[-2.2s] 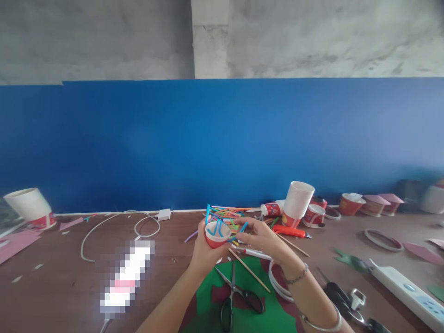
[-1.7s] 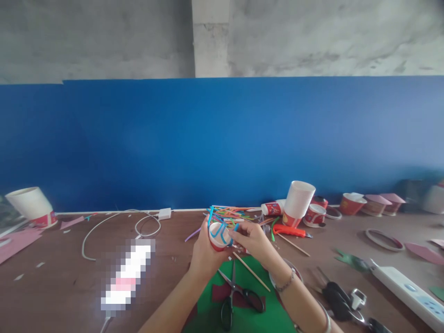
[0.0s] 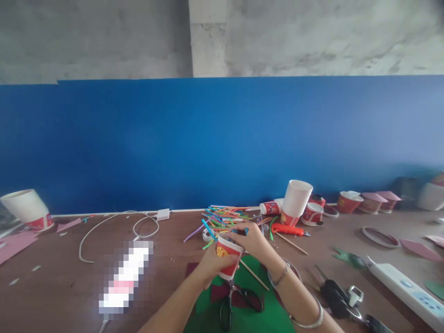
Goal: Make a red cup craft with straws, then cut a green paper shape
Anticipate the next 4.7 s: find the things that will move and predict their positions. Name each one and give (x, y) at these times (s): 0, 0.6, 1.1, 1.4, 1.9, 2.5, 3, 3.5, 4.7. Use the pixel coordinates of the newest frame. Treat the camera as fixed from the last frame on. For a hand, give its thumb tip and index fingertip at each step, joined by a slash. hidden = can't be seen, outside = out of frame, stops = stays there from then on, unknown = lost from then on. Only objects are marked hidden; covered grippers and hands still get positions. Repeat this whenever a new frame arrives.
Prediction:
red paper cup with blue straws: (228, 256) (217, 244) (223, 248) (228, 246) (226, 266) (227, 264) (229, 272) (229, 275) (226, 281)
left hand: (239, 258)/(236, 248) (227, 240)/(211, 221) (214, 231)/(216, 222) (209, 224)/(214, 228) (225, 238)/(226, 241) (211, 240)/(216, 236) (220, 241)/(221, 250) (226, 244)/(224, 257) (229, 249)/(231, 262)
right hand: (226, 233)/(227, 238) (233, 223)/(233, 226) (234, 224)/(239, 236) (237, 220)/(234, 227) (230, 240)/(238, 251) (230, 239)/(242, 247) (229, 242)/(244, 250) (231, 249)/(235, 254) (232, 264)/(229, 254)

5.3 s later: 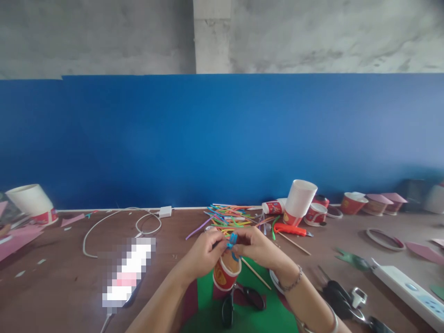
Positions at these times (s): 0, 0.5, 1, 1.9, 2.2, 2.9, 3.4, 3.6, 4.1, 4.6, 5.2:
red paper cup with blue straws: (226, 273) (229, 266) (224, 238) (199, 240) (194, 241) stops
black-handled scissors: (237, 296) (237, 296) (237, 296) (234, 300) (235, 297) (247, 268) (249, 272) (249, 270) (248, 265) stops
white marker with red end: (257, 252) (257, 252) (257, 252) (257, 252) (257, 252) hidden hidden hidden hidden (269, 241) (208, 237)
small clear tape roll: (210, 232) (210, 232) (210, 232) (210, 232) (210, 232) (210, 232) (210, 232) (210, 232) (210, 232) (210, 232) (217, 251)
green paper sheet: (240, 301) (240, 301) (240, 301) (240, 301) (240, 301) (240, 301) (240, 301) (240, 301) (240, 301) (240, 301) (238, 313)
left hand: (230, 240)/(229, 254) (227, 234)/(230, 239) (236, 247)/(221, 216) unknown
right hand: (230, 250)/(226, 249) (233, 243)/(232, 244) (236, 224)/(233, 216) (245, 284)/(233, 274) (248, 283)/(233, 267) (254, 258)/(241, 249) (254, 252)/(246, 250) (256, 253)/(248, 251) (268, 248)/(261, 243) (268, 244)/(271, 254) (215, 239)/(209, 236)

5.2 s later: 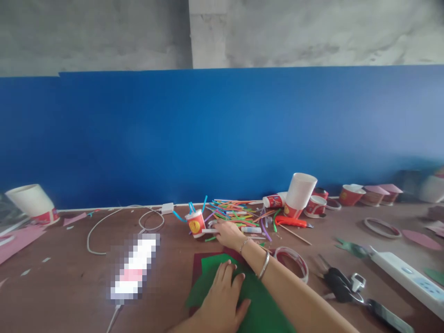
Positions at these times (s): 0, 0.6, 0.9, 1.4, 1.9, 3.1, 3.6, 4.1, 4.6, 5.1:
white marker with red end: (211, 231) (231, 278) (237, 258) (248, 243) (315, 230) (240, 280) (248, 268) stops
red marker cap: hidden (220, 280) (226, 251) (236, 253) (214, 280) (205, 230) stops
small clear tape roll: (220, 244) (231, 272) (233, 283) (236, 285) (236, 285) (233, 292) stops
green paper sheet: (244, 300) (248, 314) stops
left hand: (246, 302)/(245, 275) (209, 259)/(214, 248) (236, 303)/(230, 259) (240, 258)/(241, 254) (219, 251)/(213, 276) (219, 262)/(228, 258) (241, 327)/(232, 270) (233, 310)/(234, 283) (242, 325)/(237, 281) (234, 330)/(239, 297)
right hand: (217, 233)/(211, 230) (242, 284)/(237, 283) (239, 274)/(232, 274) (238, 245)/(237, 251) (283, 213)/(277, 224) (242, 309)/(226, 278) (253, 288)/(236, 267) stops

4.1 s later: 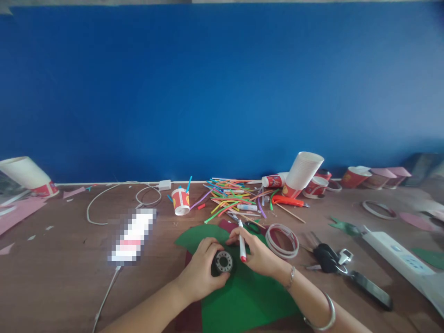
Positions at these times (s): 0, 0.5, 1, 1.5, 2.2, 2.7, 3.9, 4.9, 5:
white marker with red end: (241, 241) (242, 242) (242, 242) (239, 225) (208, 236) (203, 244) (225, 232) (257, 278) (257, 285)
left hand: (224, 275)/(227, 254) (231, 287)/(229, 252) (224, 290)/(231, 264) (226, 290)/(233, 265) (229, 293)/(234, 266) (231, 291)/(235, 268) (228, 291)/(233, 265) (223, 269)/(224, 274) (223, 269)/(224, 273)
right hand: (246, 257)/(230, 238) (245, 258)/(230, 240) (246, 257)/(232, 240) (232, 224)/(230, 241) (202, 234)/(209, 248) (197, 246)/(208, 255) (220, 231)/(224, 243) (245, 271)/(243, 276) (245, 277)/(242, 281)

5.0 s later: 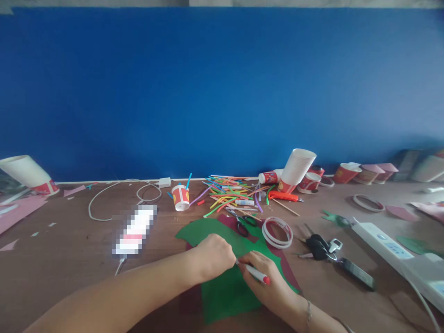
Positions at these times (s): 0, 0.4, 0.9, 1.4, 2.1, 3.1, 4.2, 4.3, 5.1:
white marker with red end: (254, 272) (240, 304) (208, 283) (206, 281) (223, 292) (266, 244) (267, 243) (267, 243) (262, 251)
small clear tape roll: hidden hidden (226, 258) (224, 259) (225, 258) (226, 255) (240, 258) stops
left hand: (222, 259)/(223, 262) (222, 257)/(222, 262) (224, 253)/(223, 258) (226, 254)/(223, 255) (225, 253)/(222, 257) (231, 272)/(227, 254) (245, 276)/(244, 242) (245, 278)/(243, 240) (242, 273)/(243, 249)
right hand: (243, 265)/(240, 269) (231, 294)/(224, 292) (216, 284)/(208, 283) (214, 278)/(209, 278) (227, 297)/(221, 296) (255, 239)/(253, 249) (255, 238)/(250, 245) (256, 238)/(249, 244) (250, 245)/(257, 257)

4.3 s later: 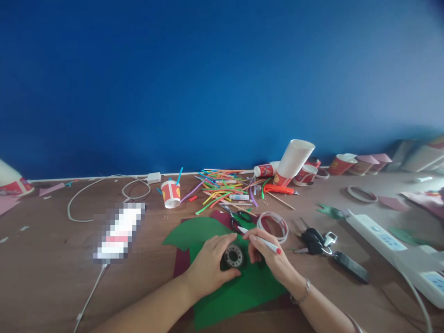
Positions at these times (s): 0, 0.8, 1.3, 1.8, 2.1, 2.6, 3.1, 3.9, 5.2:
white marker with red end: (262, 240) (256, 250) (254, 252) (251, 251) (242, 239) (230, 241) (237, 267) (249, 230) (246, 231)
left hand: (239, 277)/(237, 237) (235, 272)/(237, 246) (239, 273)/(238, 247) (238, 273)/(238, 249) (237, 273)/(237, 247) (238, 277)/(233, 245) (235, 270)/(235, 246) (235, 265)/(233, 244) (234, 266)/(233, 242)
right hand: (250, 236)/(244, 241) (245, 243)/(252, 255) (242, 245)/(248, 257) (240, 245)/(244, 257) (234, 237)/(241, 247) (230, 239)/(235, 245) (237, 265)/(234, 264) (241, 229)/(235, 225) (241, 232)/(236, 233)

